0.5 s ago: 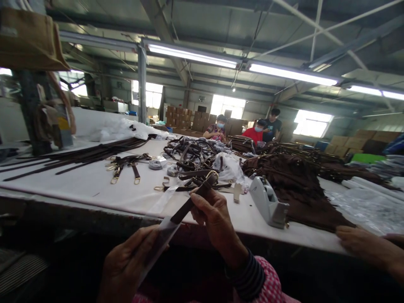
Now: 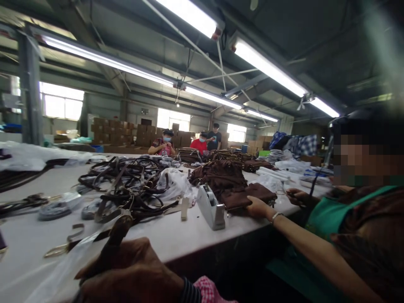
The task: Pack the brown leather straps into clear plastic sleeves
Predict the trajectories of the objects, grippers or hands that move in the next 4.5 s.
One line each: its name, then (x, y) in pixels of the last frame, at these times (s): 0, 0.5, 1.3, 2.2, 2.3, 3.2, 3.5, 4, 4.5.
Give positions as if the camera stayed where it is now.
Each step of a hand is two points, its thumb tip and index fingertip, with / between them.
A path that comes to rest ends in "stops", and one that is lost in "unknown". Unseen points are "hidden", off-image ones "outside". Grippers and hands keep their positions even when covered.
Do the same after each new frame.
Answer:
brown leather strap with gold clasps: (114, 242) (96, 267) (107, 272) (103, 293) (103, 285) (92, 276) (98, 263) (103, 274) (97, 257)
right hand: (83, 295)/(82, 273) (105, 231)/(90, 249) (111, 241)/(99, 256) (93, 288)/(90, 287) (93, 276)/(98, 271) (76, 274)/(80, 274) (68, 295)/(70, 296) (87, 275)/(86, 276) (65, 287)/(67, 286)

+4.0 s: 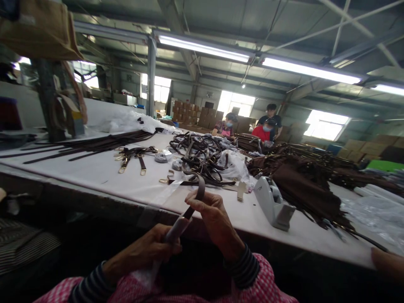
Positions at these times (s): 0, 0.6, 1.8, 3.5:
brown leather strap with gold clasps: (193, 206) (195, 194) (175, 194) (175, 153)
clear plastic sleeve: (172, 237) (160, 240) (149, 215) (127, 202)
left hand: (179, 252)/(174, 252) (185, 218)/(172, 243) (149, 200)/(146, 214) (128, 185)/(135, 202)
right hand: (190, 202)/(189, 202) (183, 202)/(183, 201) (174, 178)/(159, 168) (246, 63)/(239, 78)

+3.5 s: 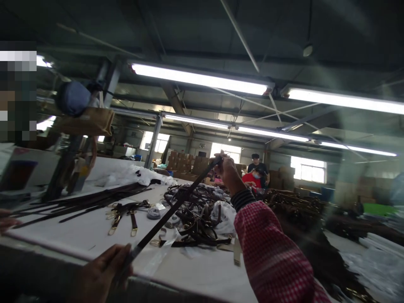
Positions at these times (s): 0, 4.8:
brown leather strap with gold clasps: (174, 209) (208, 275)
clear plastic sleeve: (126, 263) (208, 275)
left hand: (132, 242)/(131, 264) (188, 281)/(187, 285)
right hand: (219, 147)/(217, 154) (215, 277)/(214, 261)

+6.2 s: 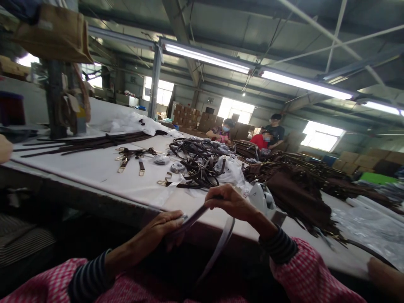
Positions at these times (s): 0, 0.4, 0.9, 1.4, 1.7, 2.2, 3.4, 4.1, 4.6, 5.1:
brown leather strap with gold clasps: (194, 218) (198, 216) (201, 199) (189, 185) (204, 208) (202, 190) (191, 198) (208, 167) (216, 166) (205, 180)
clear plastic sleeve: (194, 218) (198, 216) (201, 199) (189, 185) (204, 208) (202, 190) (191, 198) (208, 167) (216, 166) (205, 180)
left hand: (188, 219)/(183, 237) (202, 221)/(189, 233) (200, 182)/(203, 197) (198, 183)/(195, 183) (196, 209)/(187, 221) (204, 179)/(192, 200) (190, 209)/(186, 208) (206, 148)/(217, 153) (216, 172)/(216, 172) (209, 194)/(204, 188)
right hand: (204, 203)/(206, 208) (203, 207)/(203, 212) (209, 195)/(206, 199) (197, 222)/(189, 233) (215, 201)/(217, 196) (211, 194)/(205, 193) (209, 195)/(210, 188) (210, 182)/(203, 191) (208, 181)/(201, 191) (218, 185)/(217, 192)

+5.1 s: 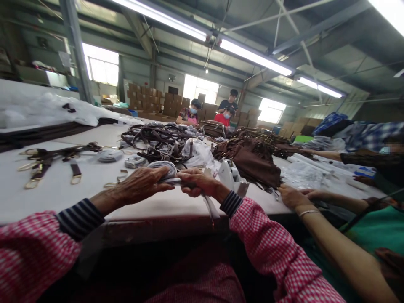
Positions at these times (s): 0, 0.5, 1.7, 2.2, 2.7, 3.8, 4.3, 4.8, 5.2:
brown leather strap with gold clasps: (164, 172) (176, 194) (176, 189) (177, 184) (175, 189) (176, 191) (174, 189) (173, 189) (172, 186)
clear plastic sleeve: (164, 172) (176, 194) (176, 189) (177, 184) (175, 189) (175, 190) (173, 189) (173, 188) (172, 185)
left hand: (172, 187)/(165, 181) (182, 201)/(173, 200) (174, 199)/(178, 197) (178, 193)/(176, 195) (171, 194)/(172, 197) (173, 199)/(175, 200) (172, 198)/(172, 201) stops
right hand: (178, 176)/(180, 182) (190, 193)/(190, 195) (182, 194)/(177, 188) (180, 193)/(176, 190) (178, 198)/(174, 191) (191, 184)/(190, 182) (206, 185)/(208, 187) (205, 184)/(210, 187) (208, 175)/(207, 173)

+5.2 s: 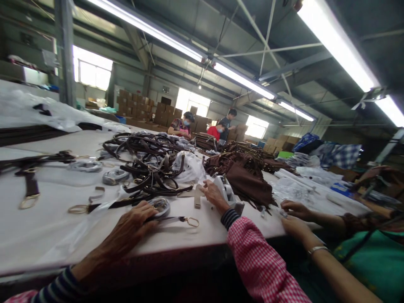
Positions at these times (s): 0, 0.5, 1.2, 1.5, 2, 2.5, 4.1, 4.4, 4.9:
brown leather strap with gold clasps: (160, 209) (160, 209) (156, 194) (161, 206) (163, 207) (169, 207) (170, 221) stops
clear plastic sleeve: (159, 207) (159, 208) (155, 197) (161, 206) (162, 205) (169, 204) (165, 220) stops
left hand: (159, 220)/(158, 223) (157, 219)/(160, 219) (152, 194)/(153, 193) (161, 202)/(161, 207) (163, 206)/(162, 212) (171, 209)/(167, 214) (172, 217)/(170, 215) (170, 226)/(174, 225) (169, 227)/(174, 223)

